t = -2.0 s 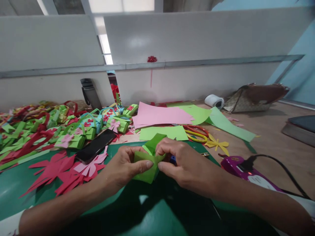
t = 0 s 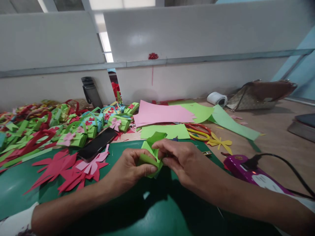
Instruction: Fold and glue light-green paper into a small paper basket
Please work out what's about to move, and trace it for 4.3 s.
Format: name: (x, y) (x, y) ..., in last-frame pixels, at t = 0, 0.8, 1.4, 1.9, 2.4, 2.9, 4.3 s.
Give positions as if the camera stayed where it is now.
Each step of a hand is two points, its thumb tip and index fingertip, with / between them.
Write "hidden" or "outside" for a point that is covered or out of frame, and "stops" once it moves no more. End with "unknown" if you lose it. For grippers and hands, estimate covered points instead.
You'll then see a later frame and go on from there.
folded light-green paper basket: (152, 155) (151, 155) (147, 150) (148, 153) (145, 162) (142, 171) (146, 172)
left hand: (158, 170)/(156, 171) (159, 171)/(158, 174) (154, 166)/(154, 163) (155, 167)/(154, 163) (150, 152)/(152, 170) (150, 167)/(163, 164) (153, 167)/(153, 171)
right hand: (166, 159)/(152, 156) (166, 160)/(147, 144) (167, 154)/(161, 141) (160, 164)/(158, 165) (160, 163)/(162, 172) (158, 168)/(159, 176) (157, 166)/(165, 176)

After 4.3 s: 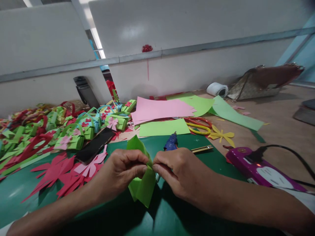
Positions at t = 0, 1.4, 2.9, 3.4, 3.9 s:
folded light-green paper basket: (143, 173) (140, 166) (143, 167) stops
left hand: (150, 167)/(151, 172) (141, 161)/(141, 164) (131, 171)/(140, 173) (129, 171)/(140, 172) (140, 175)/(147, 176)
right hand: (154, 166)/(164, 176) (157, 163)/(156, 169) (163, 168)/(157, 180) (164, 171)/(158, 182) (161, 170)/(157, 182)

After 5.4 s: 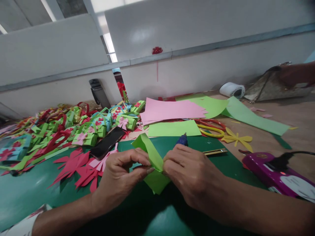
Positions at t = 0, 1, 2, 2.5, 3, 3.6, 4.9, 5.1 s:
folded light-green paper basket: (153, 165) (155, 166) (155, 167) (156, 168) (156, 168) (158, 172) (156, 165) (158, 166)
left hand: (151, 168)/(150, 168) (155, 169)/(151, 173) (154, 167)/(155, 160) (154, 168)/(155, 164) (153, 167)/(155, 167) (150, 167)/(157, 169) (150, 162)/(156, 168) (152, 163)/(158, 170)
right hand: (172, 169)/(169, 181) (164, 169)/(167, 178) (164, 166)/(162, 175) (160, 169)/(159, 175) (160, 167)/(162, 175) (161, 168)/(162, 177) (164, 162)/(166, 170) (169, 164)/(169, 174)

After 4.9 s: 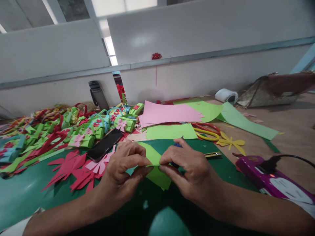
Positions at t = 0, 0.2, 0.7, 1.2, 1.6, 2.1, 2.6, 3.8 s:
left hand: (148, 164)/(154, 169) (150, 165)/(156, 171) (150, 164)/(158, 172) (150, 160)/(156, 169) (152, 158)/(159, 166) (151, 164)/(158, 171) (155, 162)/(160, 168) (154, 160)/(160, 156)
right hand: (162, 164)/(164, 171) (166, 166)/(167, 176) (166, 168)/(160, 174) (172, 165)/(164, 171) (166, 162)/(162, 169) (171, 168)/(165, 174) (170, 166)/(162, 171) (170, 165)/(167, 173)

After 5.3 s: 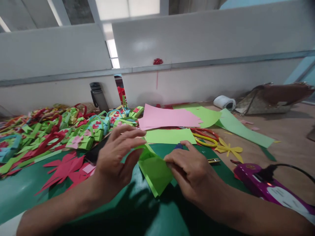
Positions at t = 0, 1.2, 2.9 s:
folded light-green paper basket: (155, 170) (147, 160) (146, 158)
left hand: (139, 149)/(147, 148) (146, 162)/(145, 164) (140, 169)/(136, 166)
right hand: (172, 164)/(168, 171) (189, 162)/(194, 166) unknown

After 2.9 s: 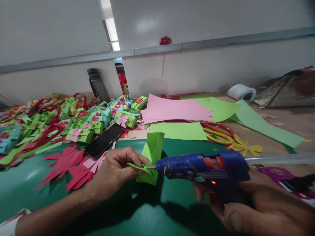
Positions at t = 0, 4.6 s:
left hand: (144, 171)/(139, 168) (146, 165)/(140, 164)

